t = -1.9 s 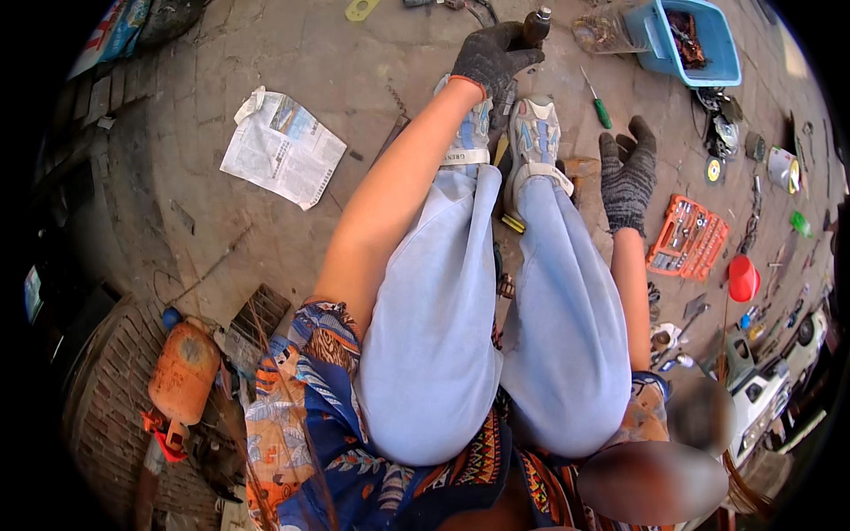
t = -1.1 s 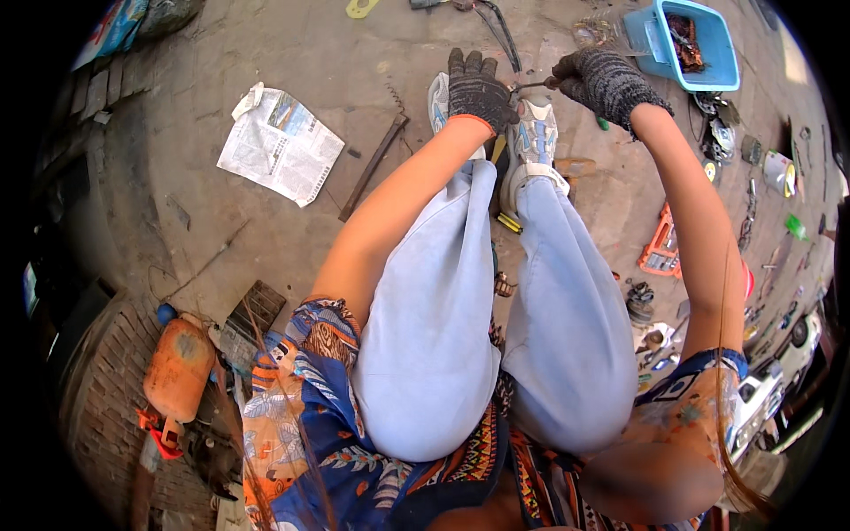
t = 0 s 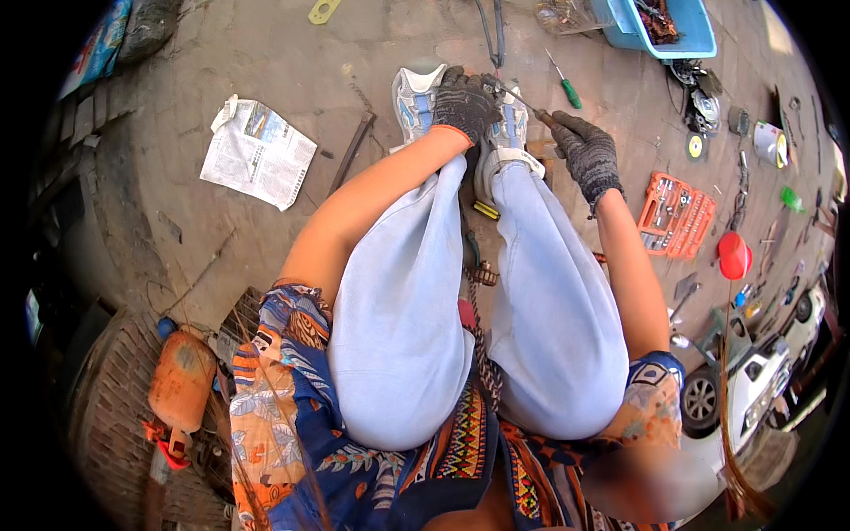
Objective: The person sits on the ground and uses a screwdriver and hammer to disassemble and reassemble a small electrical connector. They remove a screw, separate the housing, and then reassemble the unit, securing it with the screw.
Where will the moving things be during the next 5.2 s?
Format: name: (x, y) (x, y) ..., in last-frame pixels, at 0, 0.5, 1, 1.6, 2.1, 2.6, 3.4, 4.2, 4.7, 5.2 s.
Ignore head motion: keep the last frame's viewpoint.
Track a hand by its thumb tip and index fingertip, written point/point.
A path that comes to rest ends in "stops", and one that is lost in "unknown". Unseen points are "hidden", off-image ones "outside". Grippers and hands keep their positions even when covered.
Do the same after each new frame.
brown-handled screwdriver: (542, 117) (534, 127) (534, 127) (559, 55) (573, 46) (578, 45) (552, 20) (530, 29) (532, 112) (527, 129)
black electrical switch with cable and connector: (490, 88) (484, 84) (490, 83) (507, 68) (512, 85) (501, 88) (499, 78) (480, 96) stops
left hand: (500, 111)/(487, 85) (497, 111)/(485, 89) (504, 109)/(486, 75) (498, 87)/(490, 59) (502, 110)/(508, 69) (488, 114)/(496, 70) (498, 114)/(492, 74) (474, 107)/(467, 103) (472, 102)/(476, 88) (471, 97)/(477, 92)
right hand: (556, 126)/(554, 116) (547, 137)/(542, 128) (542, 150)/(542, 128) (551, 83)/(542, 66) (552, 70)/(537, 68) (550, 84)/(543, 67) (511, 53)/(514, 45) (512, 60)/(509, 46) (549, 145)/(543, 127) (552, 164)/(545, 146)

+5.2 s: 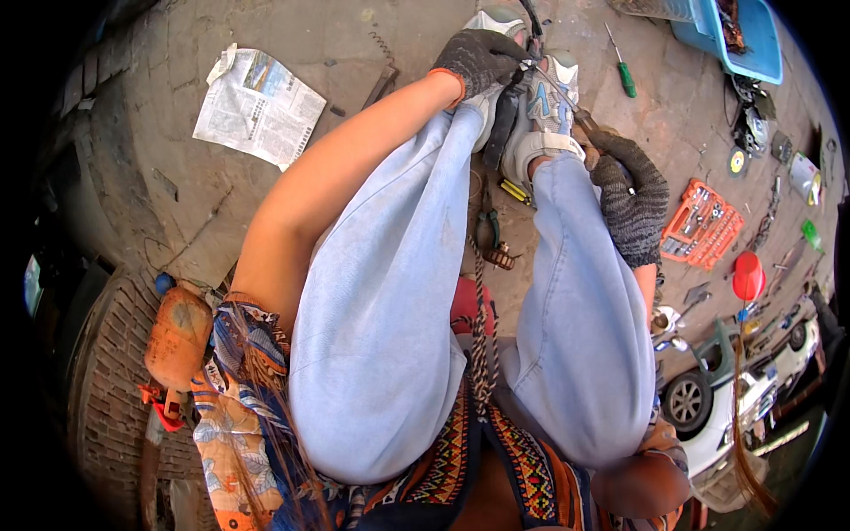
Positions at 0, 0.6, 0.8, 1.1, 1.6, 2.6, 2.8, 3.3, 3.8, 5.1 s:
brown-handled screwdriver: (582, 117) (582, 108) (580, 112) (577, 105) (588, 112) (637, 118) stops
green-handled screwdriver: (622, 66) (622, 66) (622, 66) (622, 66) (622, 66) (625, 67) (629, 66) (596, 87) (594, 92) (576, 83)
left hand: (516, 64)/(523, 59) (510, 63)/(517, 55) (509, 62)/(515, 54) (509, 62)/(512, 54) (530, 74)/(521, 49) (532, 78)/(520, 48) (531, 78)/(518, 48) (536, 80)/(521, 50) stops
right hand: (605, 164)/(599, 141) (599, 156)/(591, 134) (595, 161)/(586, 137) (592, 161)/(584, 135) (613, 167)/(602, 143) (621, 72)/(636, 72) (623, 73)/(635, 72) (604, 94)/(605, 82) (601, 100)/(603, 87) (589, 100)/(581, 85)

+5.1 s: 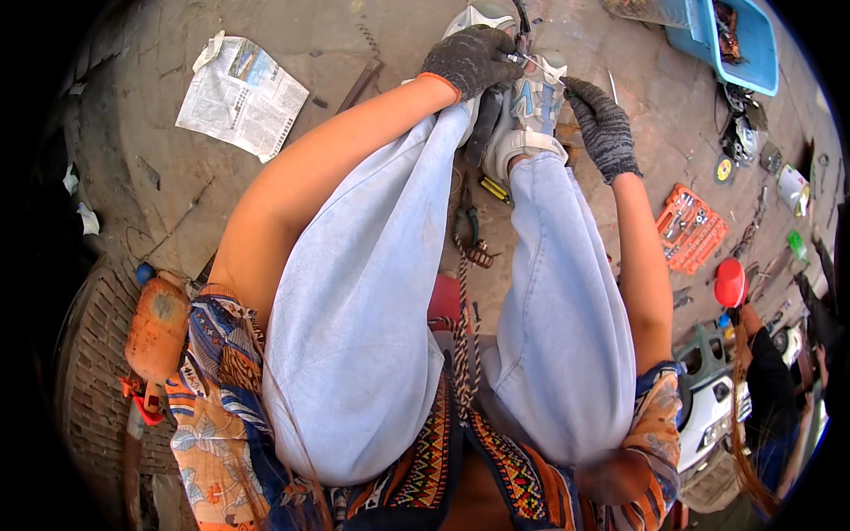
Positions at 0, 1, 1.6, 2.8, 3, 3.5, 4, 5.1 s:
green-handled screwdriver: (563, 82) (563, 94) (551, 91) (539, 112) (535, 109) hidden hidden (520, 133)
rusty hammer: (568, 134) (568, 134) (568, 134) (568, 134) (568, 134) (568, 134) (568, 134) (589, 140)
left hand: (526, 74)/(507, 48) (519, 46)/(506, 42) (515, 42)/(507, 37) (508, 111)/(510, 101) (518, 118)/(522, 97) (519, 154)/(556, 153) (519, 139)/(542, 135) (523, 131)/(541, 117)
right hand: (576, 101)/(568, 85) (568, 103)/(564, 87) (564, 114)/(558, 101) (540, 114)/(525, 104) (538, 107)/(522, 98) (527, 103)/(508, 100) (598, 129)/(586, 121) (557, 171)/(572, 169)

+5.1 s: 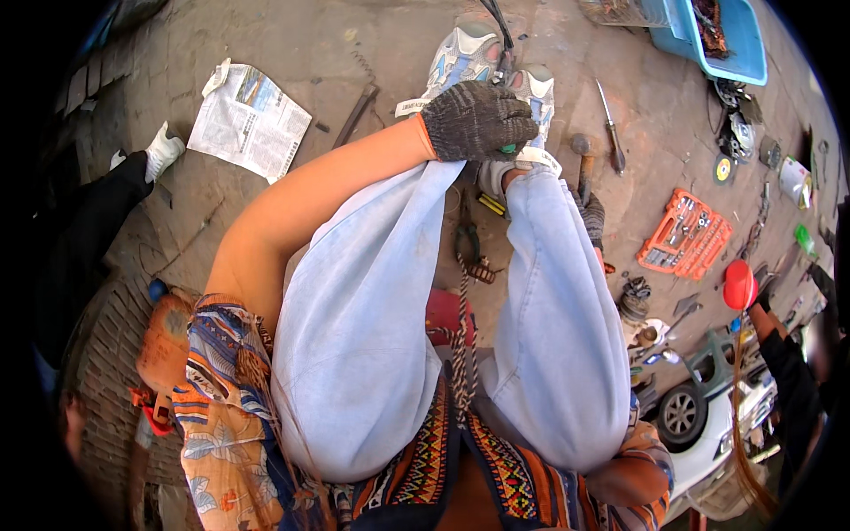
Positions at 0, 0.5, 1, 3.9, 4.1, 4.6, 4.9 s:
green-handled screwdriver: (507, 147) (512, 140) (504, 118) (463, 146) (478, 146) (494, 159) (495, 160)
left hand: (511, 145)/(528, 130) (515, 148)/(520, 131) (510, 136)/(519, 117) (473, 145)/(500, 131) (487, 145)/(507, 130) (493, 149)/(515, 135) (501, 150)/(519, 135)
right hand: (556, 184)/(572, 181) (547, 150)/(561, 144) (554, 133)/(567, 129) (533, 200)/(548, 198) (535, 204)/(549, 202) (541, 205)/(554, 202) (542, 206)/(556, 203)

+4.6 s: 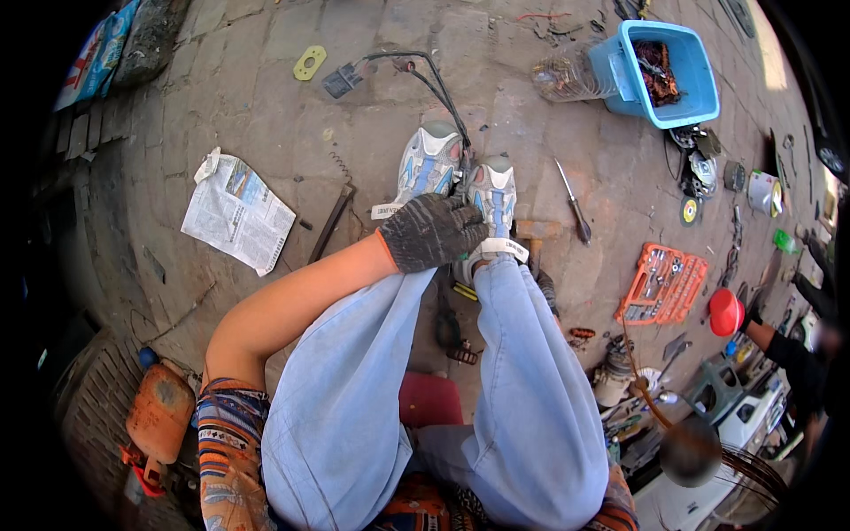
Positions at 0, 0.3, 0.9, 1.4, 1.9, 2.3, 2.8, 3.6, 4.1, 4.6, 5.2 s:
green-handled screwdriver: (464, 254) (465, 254) (480, 232) (466, 218) (464, 204) (474, 204) (470, 205) (477, 234) (480, 251) (480, 227) (491, 221)
rusty hammer: (538, 230) (537, 231) (539, 232) (539, 232) (539, 232) (539, 232) (539, 232) (539, 232) (538, 231) (580, 239) (509, 274)
left hand: (463, 245)/(482, 229) (470, 245)/(485, 229) (490, 232)/(504, 212) (463, 217)/(484, 182) (155, 244)/(157, 196) (168, 250)/(159, 210) (183, 256)/(162, 219) (471, 237)/(500, 223) (470, 243)/(497, 232) (480, 234)/(491, 215) (489, 236)/(501, 212)
right hand: (517, 283)/(530, 279) (519, 284)/(531, 280) (535, 285)/(547, 276) (473, 262)/(455, 238) (463, 251)/(448, 228) (463, 247)/(455, 225) (463, 250)/(453, 226) (548, 261)/(550, 261) (529, 278)/(535, 281) (555, 283)/(561, 285) (538, 301)/(554, 298)

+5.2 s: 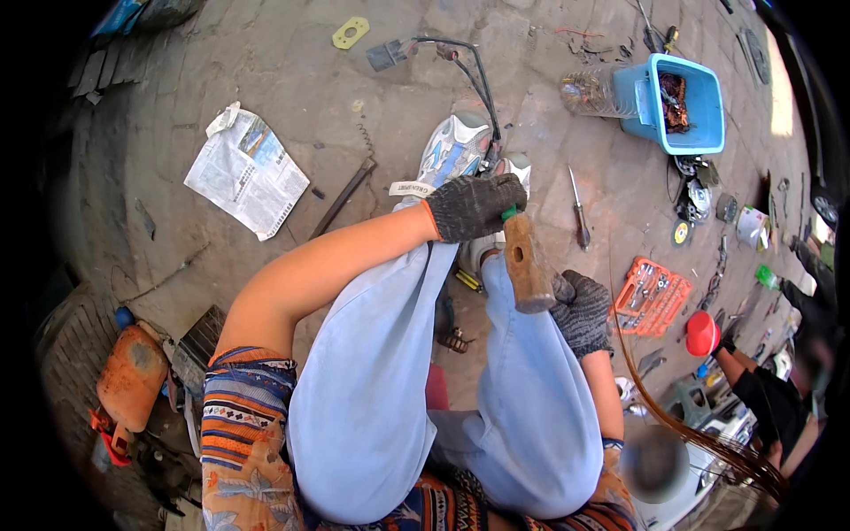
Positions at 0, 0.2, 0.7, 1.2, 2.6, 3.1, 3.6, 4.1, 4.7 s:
green-handled screwdriver: (509, 212) (511, 210) (499, 205) (502, 198) (456, 160) (455, 158) (467, 200) (473, 205) (474, 208)
rusty hammer: (529, 263) (538, 326) (502, 330) (497, 323) (480, 277) (490, 277) (483, 278) (489, 276) (493, 287)
left hand: (505, 227)/(520, 206) (505, 219)/(519, 201) (499, 219)/(511, 199) (499, 215)/(511, 193) (478, 164)/(483, 153) (476, 166)/(481, 153) (473, 196)/(493, 183) stops
right hand: (543, 294)/(557, 293) (545, 312)/(559, 308) (535, 318)/(552, 313) (536, 308)/(553, 307) (510, 298)/(521, 287) (521, 296)/(532, 281) (523, 301)/(535, 283) (525, 300)/(537, 283) (531, 308)/(546, 296)

